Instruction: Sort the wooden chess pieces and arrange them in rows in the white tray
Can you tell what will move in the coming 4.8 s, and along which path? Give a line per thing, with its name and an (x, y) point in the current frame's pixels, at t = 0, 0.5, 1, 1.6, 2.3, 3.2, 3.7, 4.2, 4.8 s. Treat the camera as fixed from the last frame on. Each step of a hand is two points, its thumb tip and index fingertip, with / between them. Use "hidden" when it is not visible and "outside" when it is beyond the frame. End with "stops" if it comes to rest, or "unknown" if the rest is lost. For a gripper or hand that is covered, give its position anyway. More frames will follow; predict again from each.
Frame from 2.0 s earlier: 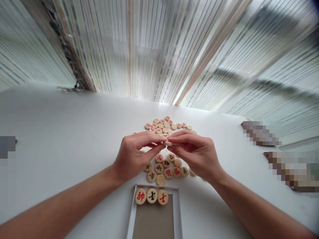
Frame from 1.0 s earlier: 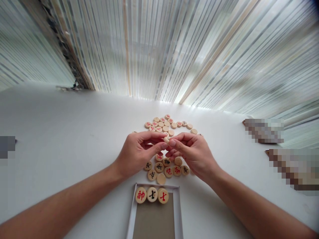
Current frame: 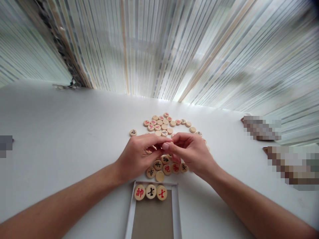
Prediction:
round wooden chess piece with black 象 character: (165, 144) (166, 140) (165, 144) (167, 144) (167, 144) (182, 165) (177, 194) (173, 194) (172, 194)
left hand: (165, 149)/(174, 143) (166, 147)/(170, 136) (169, 151)/(173, 141) (169, 154)/(172, 141) (164, 147)/(166, 144) (159, 144)/(164, 143) (154, 172)/(160, 170) (159, 182)/(166, 182) (158, 182)/(166, 181)
right hand: (161, 150)/(167, 149) (166, 140)/(165, 146) (163, 147)/(166, 150) (163, 151)/(163, 149) (164, 152)/(163, 139) (181, 175)/(179, 164) (180, 199)/(175, 198) (178, 197)/(173, 196) (177, 198)/(172, 199)

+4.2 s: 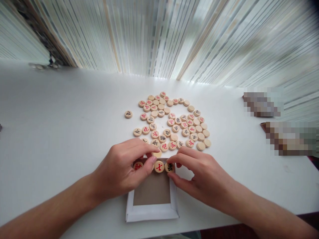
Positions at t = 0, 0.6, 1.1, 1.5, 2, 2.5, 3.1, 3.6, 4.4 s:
left hand: (154, 157)/(161, 156) (154, 158)/(162, 156) (159, 170)/(162, 167) (158, 166)/(161, 164) (158, 167)/(161, 163) (158, 166)/(161, 160) (124, 96)/(129, 103) (120, 58)/(124, 68) (134, 101)/(134, 105)
right hand: (173, 169)/(168, 168) (173, 170)/(168, 171) (173, 168)/(170, 169) (172, 168)/(167, 168) (171, 168)/(167, 168) (173, 170)/(169, 171) (176, 146)/(177, 152) (186, 129)/(183, 133) (180, 119)/(177, 117)

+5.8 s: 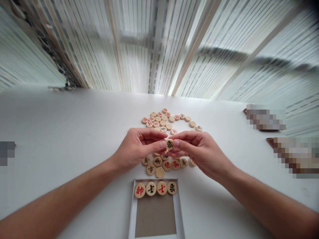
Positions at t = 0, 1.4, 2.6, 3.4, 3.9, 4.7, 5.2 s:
round wooden chess piece with black 象 character: (170, 144) (171, 140) (171, 147) (173, 148) (172, 152) (171, 143) (171, 144)
left hand: (170, 146)/(169, 137) (173, 147)/(174, 135) (174, 157)/(181, 144) (172, 155)/(177, 142) (174, 161)/(181, 150) (167, 149)/(171, 142) (173, 155)/(173, 139)
right hand: (170, 144)/(165, 138) (172, 141)/(168, 133) (169, 152)/(173, 150) (167, 162)/(172, 148) (168, 161)/(175, 157) (174, 149)/(169, 139) (172, 147)/(168, 139)

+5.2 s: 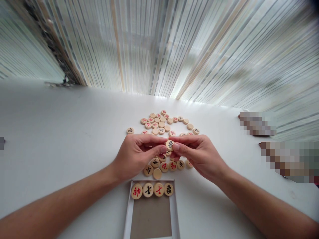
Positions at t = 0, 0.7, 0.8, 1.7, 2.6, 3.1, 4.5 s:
round wooden chess piece with black 象 character: (170, 145) (169, 143) (168, 144) (171, 152) (172, 153) (171, 153) (168, 147)
left hand: (172, 155)/(172, 139) (170, 150)/(171, 145) (170, 152)/(171, 140) (171, 158)/(178, 148) (171, 160)/(181, 149) (170, 159)/(178, 147) (168, 154)/(171, 143)
right hand: (171, 147)/(167, 140) (170, 150)/(169, 146) (170, 147)/(168, 148) (171, 151)/(176, 155) (166, 161)/(174, 158) (169, 156)/(172, 157) (168, 156)/(168, 147)

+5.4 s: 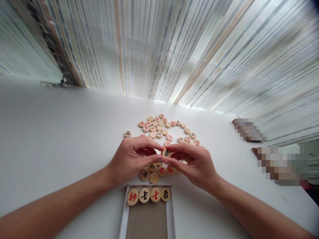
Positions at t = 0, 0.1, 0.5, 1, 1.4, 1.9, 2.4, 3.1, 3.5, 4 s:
round wooden chess piece with black 象 character: (166, 153) (166, 153) (176, 150) (175, 152) (171, 166) (175, 180) (170, 197) (168, 196) stops
left hand: (165, 158)/(165, 150) (165, 158)/(165, 150) (160, 148)/(160, 148) (156, 144)/(159, 145) (136, 119)/(145, 124) (151, 162)/(157, 167) (152, 166)/(157, 172) (152, 166)/(158, 172) (152, 166)/(158, 172) (145, 156)/(151, 160)
right hand: (164, 162)/(165, 150) (165, 162)/(165, 151) (176, 152)/(172, 149) (177, 155)/(172, 150) (169, 178)/(170, 162) (174, 192)/(173, 181) (173, 204)/(170, 196) (172, 205)/(167, 195) (171, 202)/(165, 193) (174, 194)/(177, 186)

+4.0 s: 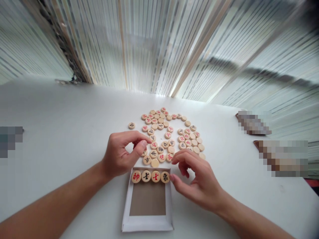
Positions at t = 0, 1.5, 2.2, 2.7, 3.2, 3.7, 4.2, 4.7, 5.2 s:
round wooden chess piece with red 相 character: (181, 139) (181, 138) (181, 141) (178, 141) (154, 136) (157, 141) stops
left hand: (145, 141)/(151, 146) (142, 130)/(144, 132) (142, 131)/(144, 134) (146, 134)/(148, 136) (153, 140)/(154, 137) (158, 145)/(157, 141) (158, 146)/(158, 144) (159, 144)/(161, 137) (162, 146)/(161, 135)
right hand: (171, 175)/(173, 168) (183, 139)/(178, 135) (181, 141)/(182, 141) (177, 141)/(176, 139) (150, 147)/(156, 136) (157, 146)/(157, 139) (157, 148)/(158, 143) (159, 140)/(157, 135) (158, 144)/(156, 134)

